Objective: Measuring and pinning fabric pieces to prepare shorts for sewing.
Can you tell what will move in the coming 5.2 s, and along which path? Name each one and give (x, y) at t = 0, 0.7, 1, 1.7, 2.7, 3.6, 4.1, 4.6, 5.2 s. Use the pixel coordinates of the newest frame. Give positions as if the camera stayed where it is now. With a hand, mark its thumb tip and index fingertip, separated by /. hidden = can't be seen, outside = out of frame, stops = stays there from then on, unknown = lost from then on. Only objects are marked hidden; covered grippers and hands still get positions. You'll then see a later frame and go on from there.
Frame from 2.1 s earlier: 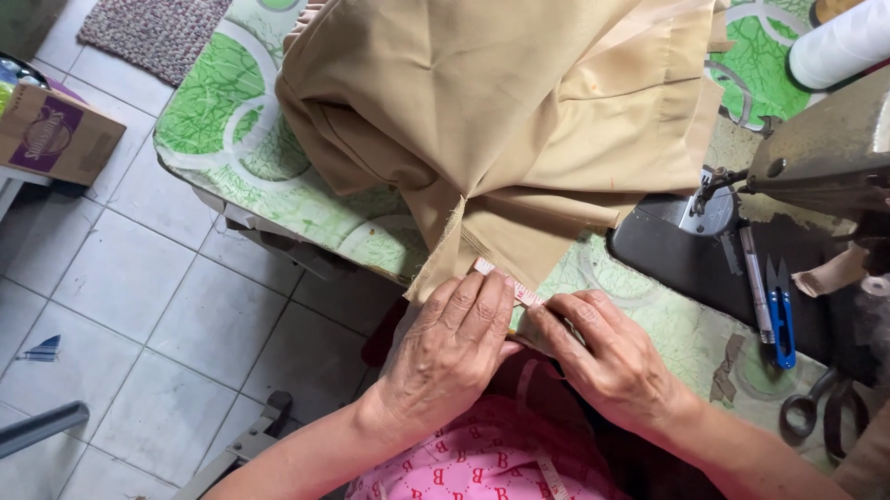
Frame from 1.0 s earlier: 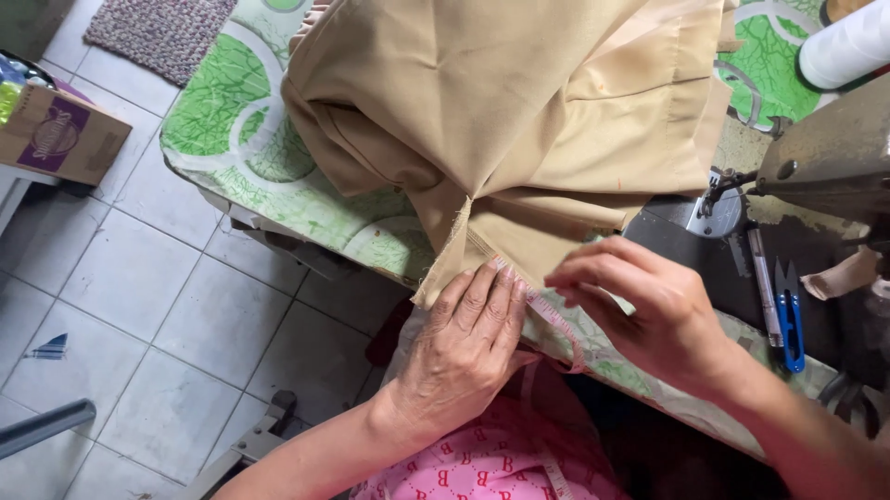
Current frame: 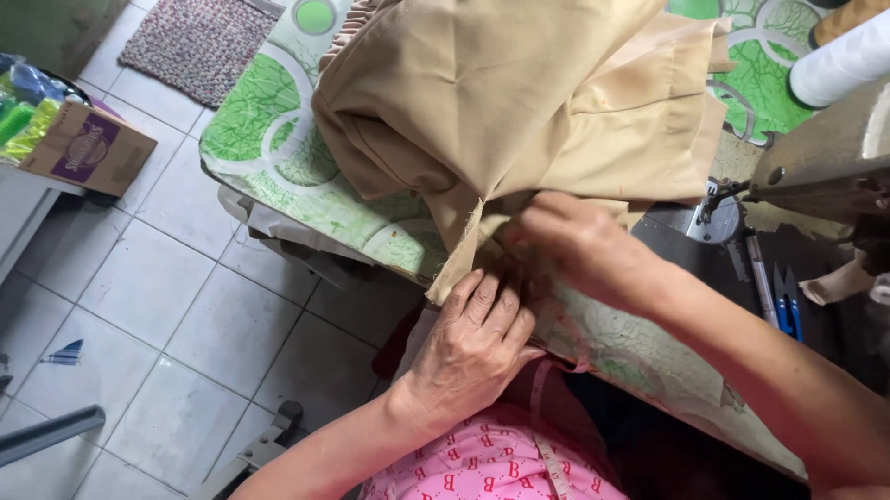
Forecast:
khaki shorts: (508, 114) (518, 122) (513, 126) (494, 139) (498, 141) (494, 147) (502, 144) (500, 138) (499, 137)
pink measuring tape: (562, 333) (581, 354) (531, 333) (565, 340) (507, 319) (511, 332) (526, 346) (522, 349) (533, 363)
left hand: (547, 349)/(520, 313) (465, 293)/(499, 259) (470, 261)/(466, 286) (484, 313)/(487, 297) (479, 327)/(486, 312) (480, 327)/(487, 311) (485, 320)/(486, 310) (474, 317)/(461, 337) (477, 329)/(462, 337)
right hand: (534, 241)/(526, 243) (598, 305)/(584, 290) (537, 248)/(524, 241) (585, 218)/(579, 220) (535, 351)/(519, 337) (539, 360)/(526, 346) (550, 317)/(533, 303) (477, 291)/(472, 280) (480, 275)/(477, 286)

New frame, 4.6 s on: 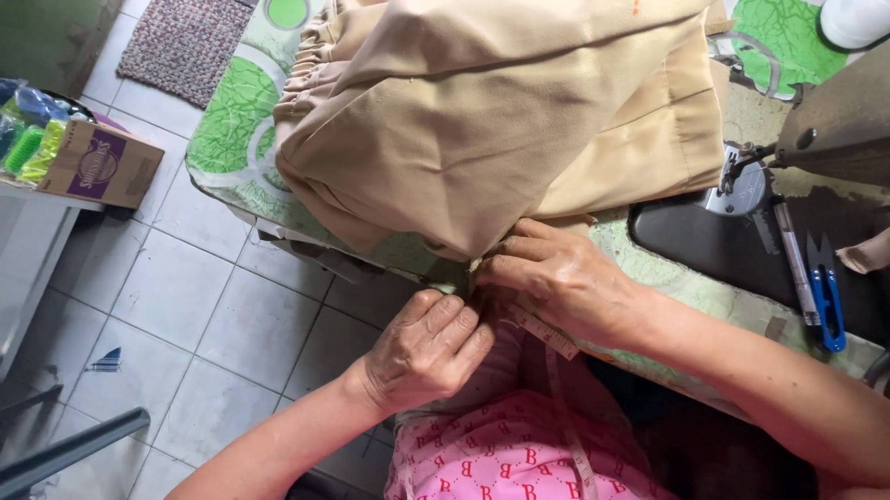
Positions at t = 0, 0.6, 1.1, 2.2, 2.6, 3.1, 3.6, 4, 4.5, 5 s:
khaki shorts: (494, 128) (493, 125) (491, 137) (459, 105) (547, 44) (564, 62) (553, 55) stops
pink measuring tape: (542, 332) (555, 346) (603, 425) stops
orange tailor's chalk: hidden hidden (741, 242) (769, 233) stops
left hand: (481, 321)/(470, 341) (486, 332)/(472, 338) (531, 330)/(522, 330) (503, 304)/(499, 285) (477, 223)/(477, 186) (494, 267)/(487, 246) (469, 239)/(478, 244) (470, 228)/(481, 225) (477, 235)/(486, 233) (490, 239)/(493, 237)
right hand: (483, 292)/(477, 280) (486, 272)/(484, 284) (741, 260)/(739, 239) (518, 223)/(502, 207) (537, 171)/(561, 155) (547, 244)/(503, 218) (504, 265)/(500, 239) (510, 225)/(516, 220) (511, 226)/(518, 222) (516, 228)/(522, 216)

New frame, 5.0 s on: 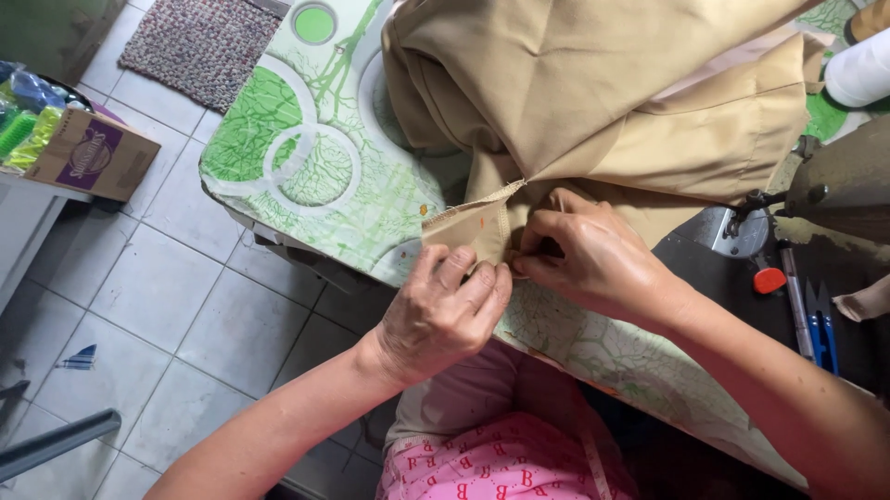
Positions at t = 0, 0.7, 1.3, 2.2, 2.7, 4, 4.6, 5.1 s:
khaki shorts: (573, 108) (576, 110) (596, 86) (614, 139) (624, 134) (620, 139) (604, 142) (595, 118)
left hand: (501, 276)/(504, 274) (489, 250)/(491, 245) (494, 235)/(483, 234) (621, 231)/(653, 197) (616, 255)/(641, 229) (624, 380)/(612, 333) (591, 356)/(583, 348) (584, 277)/(569, 286)
right hand: (524, 262)/(530, 251) (511, 276)/(508, 260) (564, 243)/(565, 241) (693, 295)/(685, 283) (692, 311)/(677, 291) (638, 334)/(630, 334) (620, 359)/(627, 349) (602, 301)/(594, 289)

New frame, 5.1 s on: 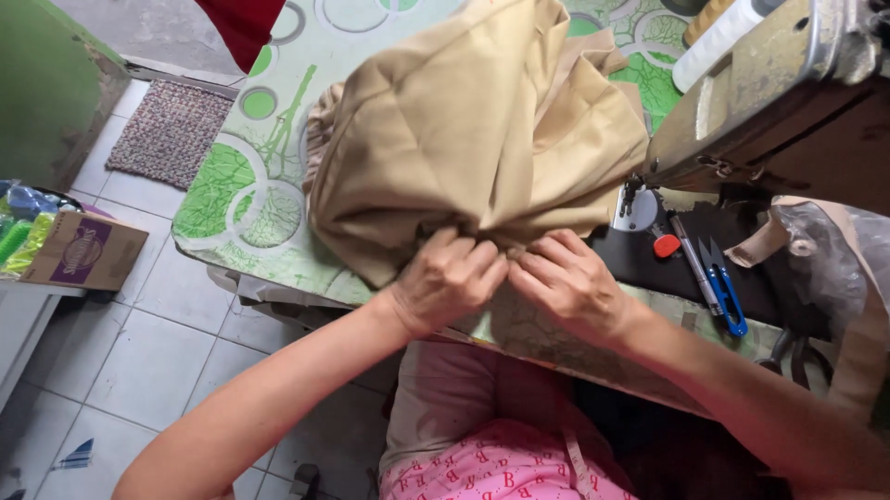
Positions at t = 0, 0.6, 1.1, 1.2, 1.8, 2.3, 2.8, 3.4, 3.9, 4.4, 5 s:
khaki shorts: (473, 139) (465, 145) (468, 149) (468, 151) (466, 156) (466, 157) (470, 155) (470, 151) (469, 147) (467, 154) (471, 145)
left hand: (498, 266)/(489, 277) (477, 310)/(479, 292) (476, 305)/(477, 290) (474, 303)/(475, 291) (458, 283)/(457, 286) (457, 268)/(453, 266) (462, 275)/(460, 269) (467, 285)/(461, 276) (466, 282)/(477, 277) (477, 290)/(482, 286) (507, 288)/(499, 287)
right hand: (508, 281)/(505, 274) (506, 341)/(497, 291) (521, 297)/(495, 282) (516, 292)/(494, 279) (497, 274)/(498, 273) (489, 273)/(504, 262) (490, 276)/(502, 265) (490, 279)/(508, 275) (488, 277)/(507, 272) (495, 258)/(502, 256) (526, 305)/(510, 286)

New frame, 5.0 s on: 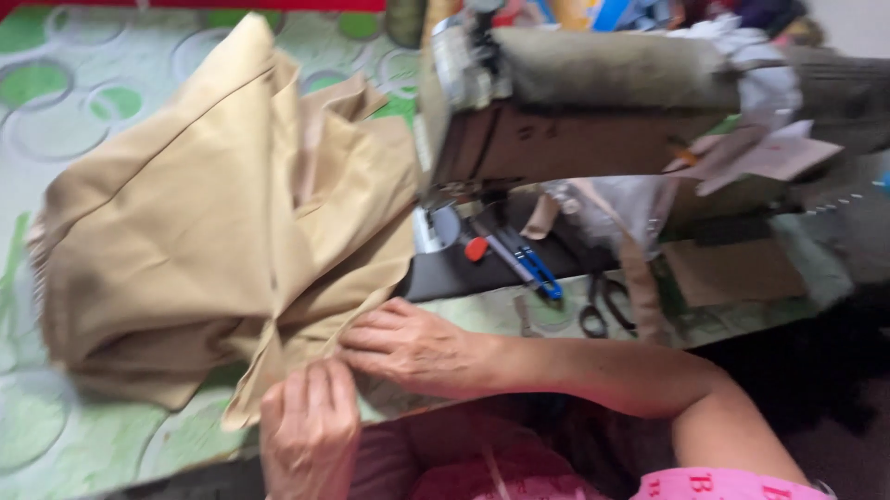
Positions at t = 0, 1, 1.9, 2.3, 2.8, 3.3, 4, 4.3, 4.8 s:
khaki shorts: (229, 243) (238, 232) (235, 246) (235, 245) (234, 241) (247, 242) (249, 242) (248, 238) (238, 233)
small sewing pin: hidden (816, 90) (782, 203) (606, 264) (441, 321) (317, 364) (306, 366) (322, 362) (334, 346)
left hand: (331, 366)/(330, 365) (311, 350)/(322, 360) (323, 355)/(325, 365) (314, 390)/(318, 382) (299, 389)/(302, 379) (300, 392)/(303, 373) (302, 395)/(309, 376) (303, 390)/(313, 366) (291, 360)/(309, 339)
right hand: (362, 370)/(342, 357) (821, 96)/(823, 93) (792, 173)/(815, 170) (369, 352)/(361, 360) (353, 341)/(327, 350) (342, 356)/(328, 360) (319, 366)/(319, 367) (336, 351)/(329, 352) (341, 336)/(336, 335)

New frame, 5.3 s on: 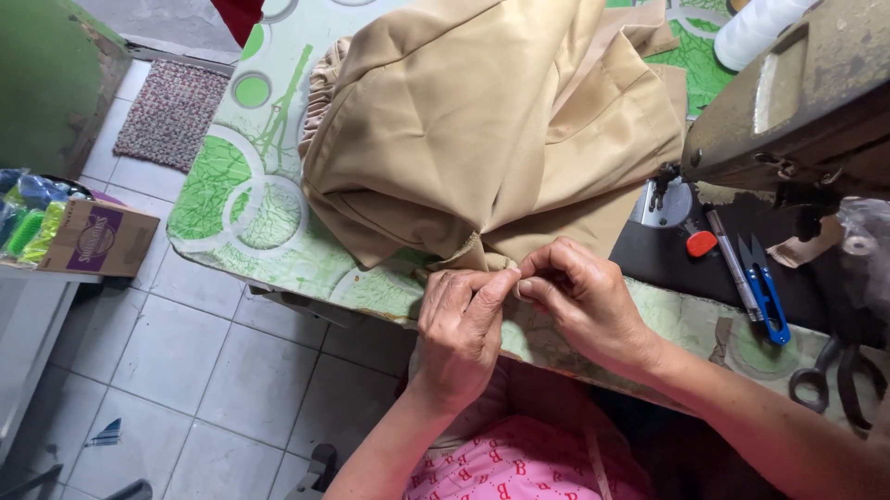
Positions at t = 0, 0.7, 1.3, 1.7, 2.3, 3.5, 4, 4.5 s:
khaki shorts: (489, 136) (488, 140) (502, 131) (437, 216) (432, 226) (455, 227) (461, 226) (469, 231)
small sewing pin: (517, 283) (519, 295) (584, 259) (570, 235) hidden (592, 291) (627, 291) hidden
left hand: (494, 278)/(521, 272) (501, 295)/(498, 283) (449, 220)/(466, 223) (465, 230)/(438, 251) (455, 255)/(469, 226) (469, 262)/(480, 234) (489, 293)/(496, 249) (505, 299)/(511, 270)
right hand: (523, 276)/(524, 276) (506, 317)/(514, 267) (593, 273)/(566, 273) (584, 245)/(566, 256) (571, 254)/(552, 247) (595, 268)/(578, 268) (586, 311)/(577, 293) (590, 315)/(574, 299)

